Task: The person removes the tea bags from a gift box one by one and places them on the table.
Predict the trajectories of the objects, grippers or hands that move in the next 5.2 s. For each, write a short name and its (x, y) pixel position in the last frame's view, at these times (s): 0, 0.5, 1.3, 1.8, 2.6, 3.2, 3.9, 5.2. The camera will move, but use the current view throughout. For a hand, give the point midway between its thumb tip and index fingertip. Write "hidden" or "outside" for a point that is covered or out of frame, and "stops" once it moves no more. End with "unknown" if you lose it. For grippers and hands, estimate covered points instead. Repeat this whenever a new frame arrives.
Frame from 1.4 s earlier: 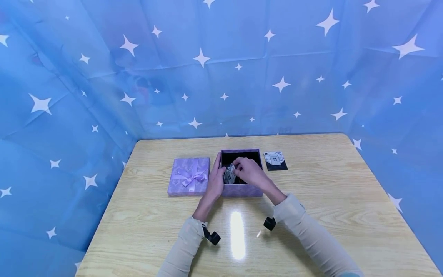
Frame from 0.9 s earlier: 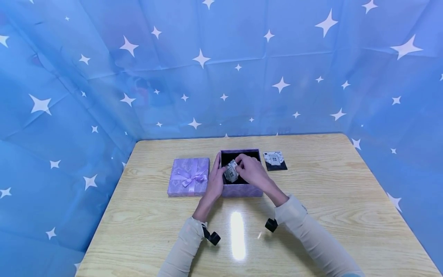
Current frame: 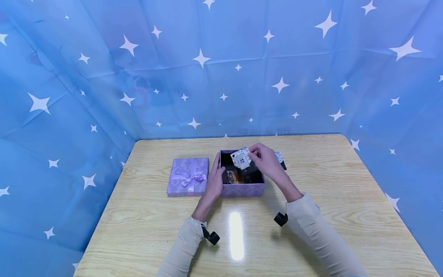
white and black tea bag: (243, 162) (256, 158) (263, 156) (271, 152) (288, 150) (299, 152) (302, 157) (300, 160)
right hand: (254, 153) (270, 152) (277, 150) (287, 146) (304, 146) (313, 147) (317, 152) (314, 157)

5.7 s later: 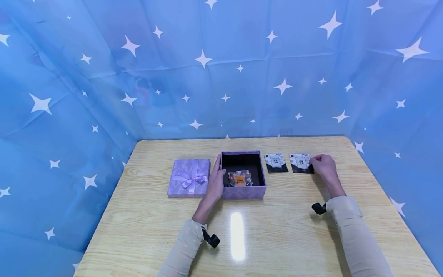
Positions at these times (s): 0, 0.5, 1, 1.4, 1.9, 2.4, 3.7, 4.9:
right hand: (318, 161) (313, 157) (284, 157) (260, 164) (246, 170) (244, 176) (246, 180) (246, 166)

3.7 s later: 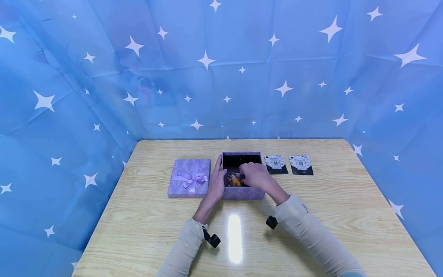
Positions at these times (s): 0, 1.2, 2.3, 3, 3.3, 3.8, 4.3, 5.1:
orange-label tea bag: (235, 181) (240, 176) (260, 163) (278, 164) (287, 163) (303, 162) (312, 163) (324, 166)
right hand: (247, 181) (247, 167) (273, 153) (291, 153) (301, 153) (317, 153) (326, 154) (338, 159)

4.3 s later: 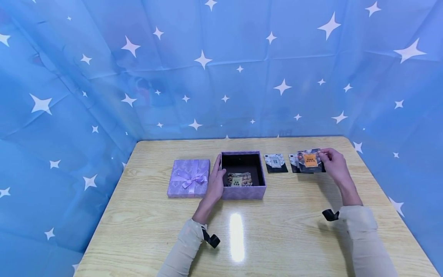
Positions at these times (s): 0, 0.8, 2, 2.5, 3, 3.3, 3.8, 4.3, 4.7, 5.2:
orange-label tea bag: (311, 162) (323, 164) stops
right hand: (325, 153) (338, 157) (345, 159) (323, 150) (275, 154) (248, 166) (240, 177) (243, 175) (242, 177) (243, 171)

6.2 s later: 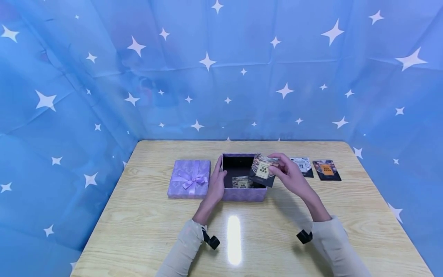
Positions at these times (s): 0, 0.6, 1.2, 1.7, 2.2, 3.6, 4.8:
pale yellow-label tea bag: (263, 171) (285, 177) (283, 192) stops
right hand: (274, 162) (296, 168) (293, 184) (291, 183) (287, 173) (252, 179) (245, 177)

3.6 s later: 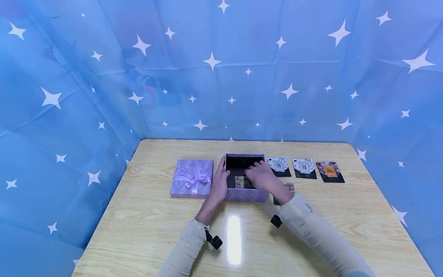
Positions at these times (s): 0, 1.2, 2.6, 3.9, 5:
pale yellow-label tea bag: (242, 182) (241, 178) (294, 173) (314, 193) (314, 194)
right hand: (255, 179) (248, 177) (306, 165) (325, 186) (326, 183)

